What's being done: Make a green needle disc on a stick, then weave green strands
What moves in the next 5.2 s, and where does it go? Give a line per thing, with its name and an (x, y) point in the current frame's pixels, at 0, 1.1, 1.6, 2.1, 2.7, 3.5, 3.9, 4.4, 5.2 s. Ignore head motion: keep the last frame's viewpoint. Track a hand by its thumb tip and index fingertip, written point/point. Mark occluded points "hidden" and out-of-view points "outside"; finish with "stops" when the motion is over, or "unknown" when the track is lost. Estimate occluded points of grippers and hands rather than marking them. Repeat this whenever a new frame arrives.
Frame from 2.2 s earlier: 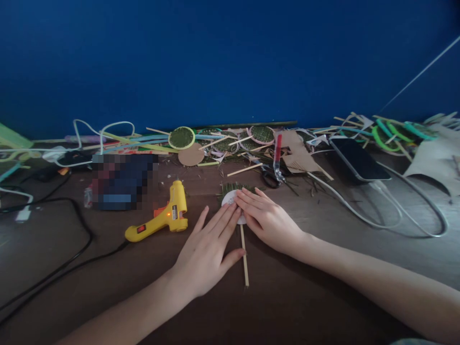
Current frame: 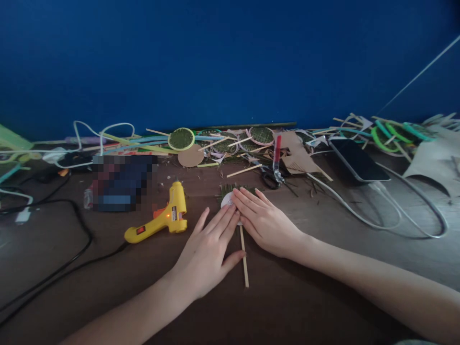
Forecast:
green needle disc on a stick with white backing: (234, 206) (234, 207) (238, 202) (228, 172) (235, 169) (217, 163) (209, 162) (206, 165) (208, 160)
black-handled scissors: (273, 178) (273, 178) (273, 178) (273, 178) (273, 178) (273, 178) (271, 175) (283, 175) (288, 135)
left hand: (245, 251)/(241, 216) (253, 270)/(246, 271) (229, 250)/(237, 254) (218, 236)/(224, 236) (215, 229)/(214, 229) (216, 216)/(217, 218) (211, 217)/(212, 216) (210, 217)/(211, 217) (214, 214)/(214, 217)
right hand: (242, 218)/(231, 199) (242, 218)/(230, 198) (260, 217)/(250, 213) (262, 206)/(256, 211) (262, 200)/(256, 201) (274, 180)/(263, 177) (274, 175)/(273, 165) (284, 176)/(268, 172) (298, 126)/(276, 150)

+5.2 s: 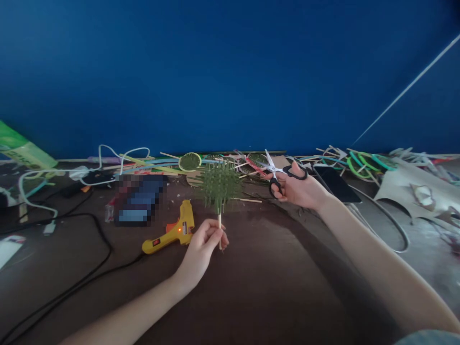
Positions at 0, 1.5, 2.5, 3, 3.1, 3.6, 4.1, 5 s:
green needle disc on a stick with white backing: (219, 185) (215, 170) (223, 186) (224, 186) (225, 186) (228, 186) (232, 187) (237, 185)
black-handled scissors: (277, 173) (255, 196) (249, 199) (249, 197) (249, 196) (253, 194) (257, 189) (264, 187)
left hand: (223, 228)/(223, 231) (231, 209)/(228, 213) (246, 226)/(241, 229) stops
right hand: (286, 162)/(271, 178) (248, 208)/(245, 204) (240, 212)/(245, 213) (238, 213)/(247, 214) (239, 212)/(247, 214) (242, 207)/(252, 211) (246, 204)/(257, 207) (252, 200)/(264, 204)

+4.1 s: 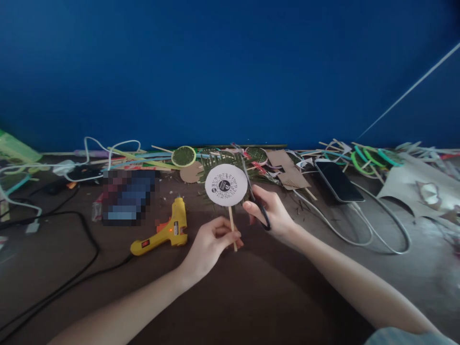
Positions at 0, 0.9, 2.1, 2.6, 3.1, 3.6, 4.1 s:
green needle disc on a stick with white backing: (226, 186) (231, 184) (234, 180) stops
black-handled scissors: (252, 192) (259, 190) (263, 188) stops
left hand: (242, 232)/(236, 236) (240, 230)/(233, 235) (227, 228)/(223, 231) (226, 230)/(222, 232) (225, 227)/(220, 229) (217, 216)/(213, 228) (217, 215)/(212, 226)
right hand: (240, 207)/(253, 209) (247, 202)/(260, 206) (253, 198)/(265, 202) (254, 201)/(263, 202) (253, 201)/(264, 202) stops

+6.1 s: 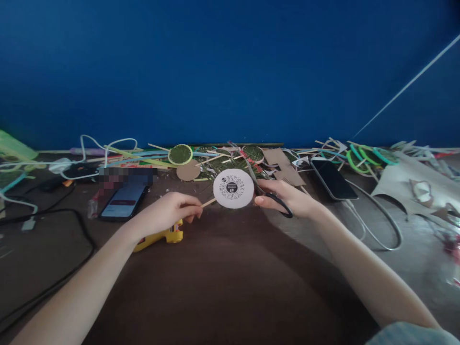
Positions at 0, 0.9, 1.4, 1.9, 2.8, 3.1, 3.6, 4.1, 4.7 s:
green needle disc on a stick with white backing: (233, 189) (233, 188) (233, 191) (234, 194) (232, 194) (233, 197) (231, 198) (232, 202) (231, 204)
left hand: (200, 210)/(199, 219) (199, 207)/(197, 217) (201, 209)/(196, 221) (200, 207)/(198, 217) (194, 201)/(196, 210) (194, 202)/(194, 212) (193, 199)/(194, 205) stops
right hand: (252, 201)/(256, 200) (251, 202)/(263, 202) (252, 204)/(265, 204) (251, 208)/(265, 205) (251, 206)/(267, 206) (254, 206)/(265, 207) (258, 205)/(268, 208) (259, 209)/(266, 211) (262, 209)/(265, 212)

